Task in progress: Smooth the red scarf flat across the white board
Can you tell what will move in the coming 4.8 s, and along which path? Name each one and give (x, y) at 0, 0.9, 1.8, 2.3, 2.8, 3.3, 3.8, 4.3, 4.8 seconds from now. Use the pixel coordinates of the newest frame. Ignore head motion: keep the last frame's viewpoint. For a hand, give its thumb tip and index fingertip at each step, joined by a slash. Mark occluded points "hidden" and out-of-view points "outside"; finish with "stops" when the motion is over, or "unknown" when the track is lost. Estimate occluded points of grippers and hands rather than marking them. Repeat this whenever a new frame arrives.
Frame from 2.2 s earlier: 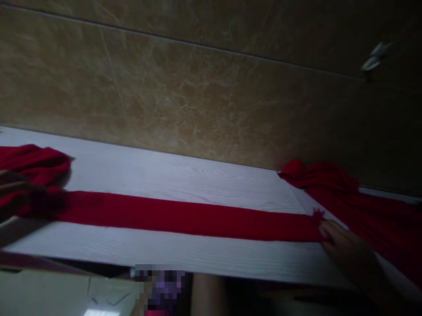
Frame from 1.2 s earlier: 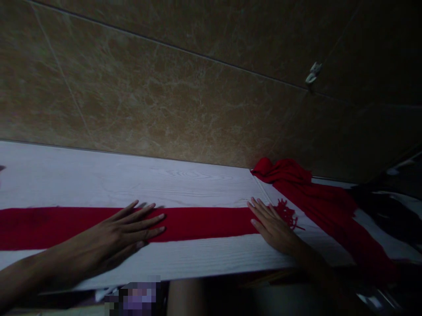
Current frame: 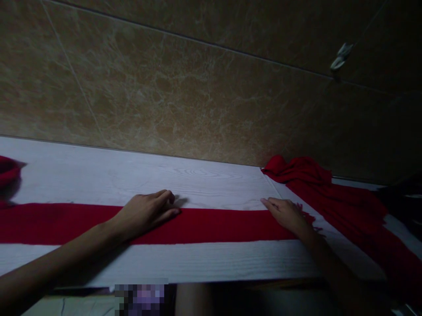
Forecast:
long red fringed scarf: (102, 219) (108, 223) (111, 226) (110, 225) (106, 225) (110, 223) (112, 224) (102, 223) (96, 223)
left hand: (177, 211)/(168, 210) (186, 244)/(198, 216) (222, 242)/(220, 236) (221, 237)/(220, 235) (211, 223)/(215, 205) (209, 225)/(209, 204) (210, 226)/(210, 206) (209, 227)/(210, 207) (211, 231)/(213, 208)
right hand: (264, 198)/(272, 211) (224, 234)/(216, 212) (240, 268)/(226, 255) (224, 260)/(215, 245) (244, 227)/(228, 232) (243, 215)/(225, 217) (266, 217)/(266, 213) (290, 209)/(289, 203) (306, 197)/(297, 197)

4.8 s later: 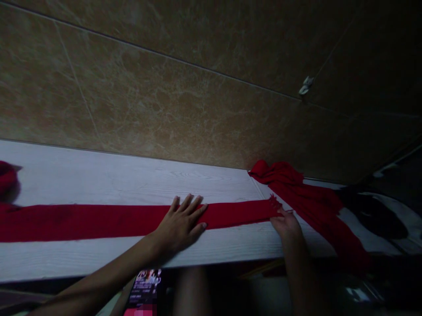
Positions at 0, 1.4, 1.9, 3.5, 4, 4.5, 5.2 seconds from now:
long red fringed scarf: (102, 221) (110, 217) (106, 214) (123, 215) (114, 221) (115, 200) (126, 202)
left hand: (205, 224)/(206, 206) (192, 205)/(181, 209) (186, 204)/(175, 207) (74, 210)/(81, 192) outside outside (105, 198)/(110, 183)
right hand: (282, 195)/(276, 195) (248, 197)/(252, 207) (251, 199)/(254, 206) (248, 212)/(243, 201) unknown

